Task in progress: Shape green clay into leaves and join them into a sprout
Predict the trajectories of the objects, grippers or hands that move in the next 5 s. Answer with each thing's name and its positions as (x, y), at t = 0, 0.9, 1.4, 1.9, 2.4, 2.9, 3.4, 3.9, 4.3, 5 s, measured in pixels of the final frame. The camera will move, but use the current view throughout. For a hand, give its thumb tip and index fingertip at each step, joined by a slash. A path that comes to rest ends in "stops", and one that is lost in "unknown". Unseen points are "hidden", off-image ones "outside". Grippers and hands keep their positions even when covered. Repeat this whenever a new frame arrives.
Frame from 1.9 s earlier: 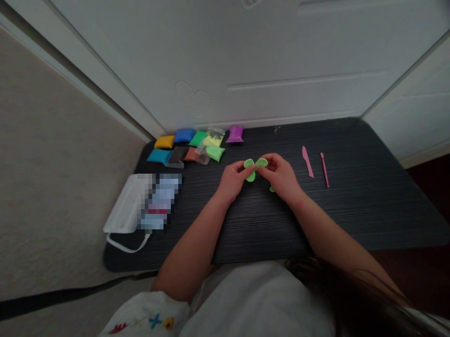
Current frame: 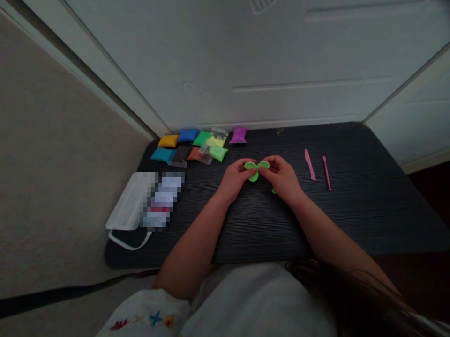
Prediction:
single green clay leaf: (274, 191) (274, 191) (274, 191) (275, 192) (264, 168) (267, 166) (279, 159) (260, 161) (260, 166) (262, 165)
left hand: (258, 170)/(257, 163) (255, 170)/(250, 159) (251, 171)/(254, 162) (248, 165)/(249, 160) (262, 171)/(261, 169) (262, 171)/(261, 169) (251, 163)/(252, 159) (256, 167)/(256, 165) stops
right hand: (260, 168)/(263, 163) (270, 164)/(265, 157) (278, 158)/(275, 152) (278, 188)/(279, 187) (269, 172)/(268, 164) (271, 173)/(268, 167) (283, 164)/(284, 159) (267, 164)/(265, 160) (265, 169)/(263, 165) (268, 169)/(267, 164)

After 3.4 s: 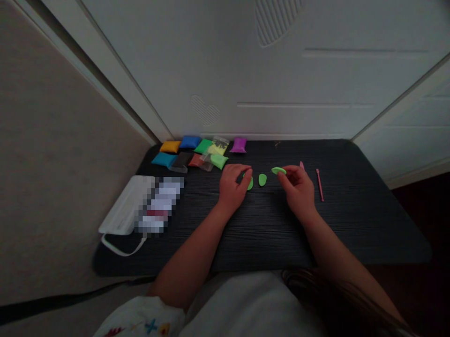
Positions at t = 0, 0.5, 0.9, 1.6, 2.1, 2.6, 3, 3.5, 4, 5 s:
single green clay leaf: (278, 170) (262, 171) (261, 175) stops
left hand: (251, 172)/(253, 169) (256, 177)/(256, 174) (257, 176)/(257, 175) (257, 178)/(257, 176) (259, 178)/(260, 176) stops
right hand: (281, 175)/(282, 170) (266, 174)/(265, 170) (264, 178)/(263, 175) (267, 179)/(266, 174) (266, 180)/(264, 176) (265, 181)/(264, 176) (266, 180)/(265, 173) (265, 181)/(263, 176) (264, 182)/(263, 176) (268, 180)/(269, 168)

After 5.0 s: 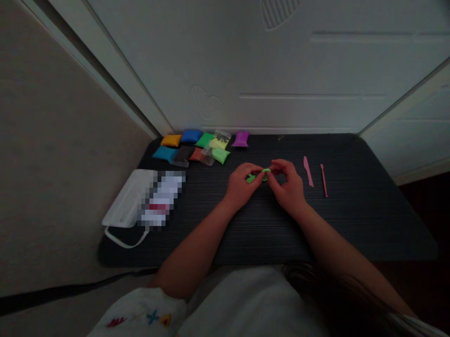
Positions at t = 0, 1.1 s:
right hand: (270, 175)/(272, 162) (268, 175)/(265, 168)

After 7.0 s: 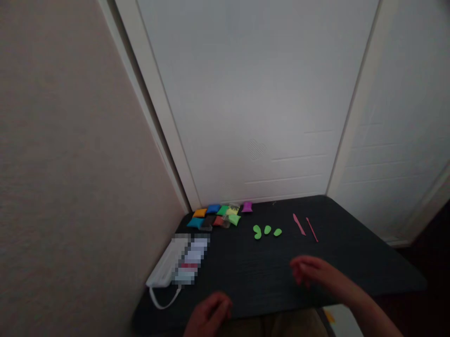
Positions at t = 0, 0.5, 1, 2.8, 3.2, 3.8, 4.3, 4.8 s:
joined pair of green clay leaves: (257, 231) (257, 231) (256, 229) (247, 245) stops
right hand: (302, 268)/(293, 269) (277, 231)/(279, 230) (276, 224)/(277, 225) unknown

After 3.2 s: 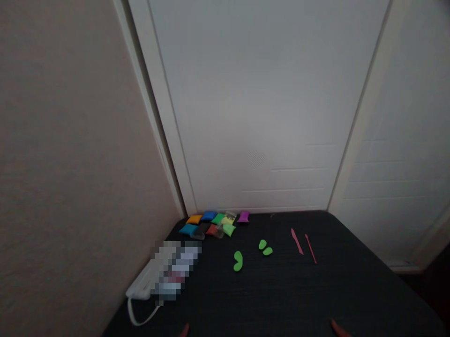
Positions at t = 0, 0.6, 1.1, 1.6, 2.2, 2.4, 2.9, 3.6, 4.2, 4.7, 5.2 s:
single green clay leaf: (262, 244) (262, 244) (262, 244) (260, 250) (252, 255) (250, 254) (251, 256) (251, 256) (251, 256) hidden hidden
single green clay leaf: (268, 251) (268, 251) (268, 251) (268, 251) (268, 251) (268, 251) (268, 251) (258, 253) (251, 253) (247, 254) (247, 258)

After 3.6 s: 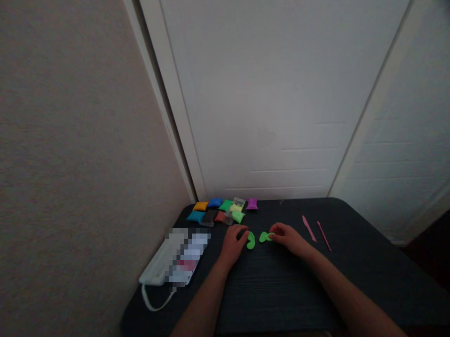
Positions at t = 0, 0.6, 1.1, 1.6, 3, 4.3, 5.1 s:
single green clay leaf: (269, 236) (263, 236) (259, 237) stops
left hand: (246, 232)/(248, 229) (258, 241)/(257, 236) (256, 243)/(257, 242) (253, 241)/(254, 240) (255, 242)/(254, 240) stops
right hand: (269, 236)/(269, 235) (267, 237)/(265, 235) (264, 243)/(261, 239) (262, 249)/(258, 240) (263, 244)/(260, 239) (263, 244)/(261, 243) (263, 245)/(261, 244)

